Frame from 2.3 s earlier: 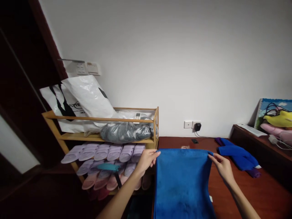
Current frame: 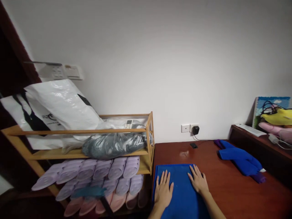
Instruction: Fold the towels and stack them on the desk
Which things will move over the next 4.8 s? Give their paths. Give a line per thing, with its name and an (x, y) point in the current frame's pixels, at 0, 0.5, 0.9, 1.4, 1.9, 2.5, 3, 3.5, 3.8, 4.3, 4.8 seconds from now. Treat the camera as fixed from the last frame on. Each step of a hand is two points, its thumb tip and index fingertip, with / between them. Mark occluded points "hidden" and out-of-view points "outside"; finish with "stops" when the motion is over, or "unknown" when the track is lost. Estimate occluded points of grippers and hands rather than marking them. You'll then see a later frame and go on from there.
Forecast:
teal-blue towel with dark stain: (179, 193) (179, 193) (178, 193) (175, 166) stops
royal blue towel: (242, 160) (242, 160) (242, 160) (242, 160) (242, 160) (242, 160) (242, 160) (242, 160) (246, 151) (217, 207) outside

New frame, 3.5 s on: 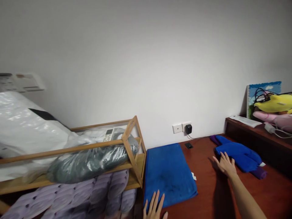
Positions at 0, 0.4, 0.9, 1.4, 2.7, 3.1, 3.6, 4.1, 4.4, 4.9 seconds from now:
royal blue towel: (240, 155) (244, 146) outside outside outside outside outside outside outside outside
left hand: (160, 211)/(164, 194) (164, 213)/(164, 195) outside/(178, 216) outside outside outside outside outside outside outside
right hand: (216, 158)/(217, 155) (247, 145)/(244, 141) outside outside (196, 204)/(192, 189) outside outside outside outside outside

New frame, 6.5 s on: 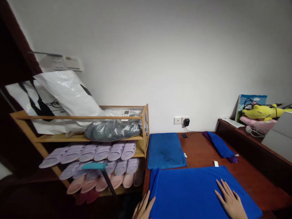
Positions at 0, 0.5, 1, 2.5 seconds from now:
royal blue towel: (196, 193) (198, 192) (198, 194) (186, 181)
left hand: outside/(155, 197) (161, 204)/(168, 186) (143, 208)/(148, 189) (139, 174)/(137, 174)
right hand: (216, 194)/(217, 181) (222, 197)/(219, 183) (226, 199)/(222, 186) (220, 171)/(216, 165)

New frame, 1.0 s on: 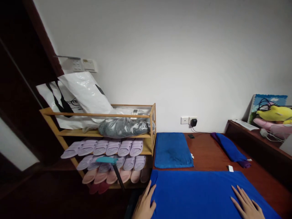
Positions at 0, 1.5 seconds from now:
royal blue towel: (205, 196) (193, 181)
left hand: (150, 203)/(156, 185) (146, 170)/(145, 171)
right hand: (236, 205)/(232, 190) (229, 175)/(225, 168)

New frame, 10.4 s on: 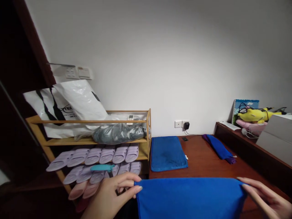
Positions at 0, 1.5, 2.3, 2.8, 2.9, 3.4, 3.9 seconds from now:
royal blue towel: (189, 201) (170, 173) (172, 172) (172, 187) (172, 186) (172, 189) (172, 185)
left hand: (143, 184)/(140, 183) (156, 155)/(159, 152) (161, 181)/(160, 169) (161, 202)/(161, 185) (162, 207)/(161, 189) (161, 209)/(161, 191) (163, 186)/(161, 173)

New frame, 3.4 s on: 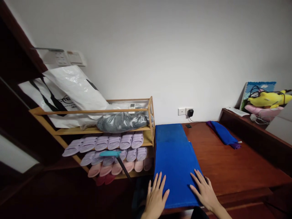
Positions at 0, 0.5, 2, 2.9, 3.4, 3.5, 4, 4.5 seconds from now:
royal blue towel: (176, 172) (176, 169) (177, 178) (179, 178) (180, 178) (181, 178) (181, 173) (180, 160)
left hand: (166, 189)/(165, 174) (167, 169)/(165, 158) (167, 162)/(166, 153) (159, 160)/(156, 159) (155, 161)/(151, 160) (154, 160)/(150, 160) (152, 151)/(147, 152) (154, 138)/(148, 141)
right hand: (193, 186)/(192, 172) (185, 165)/(186, 155) (187, 162)/(186, 153) (197, 160)/(199, 161) (208, 160)/(210, 162) (210, 159)/(212, 161) (215, 148)/(215, 148) (210, 135)/(210, 135)

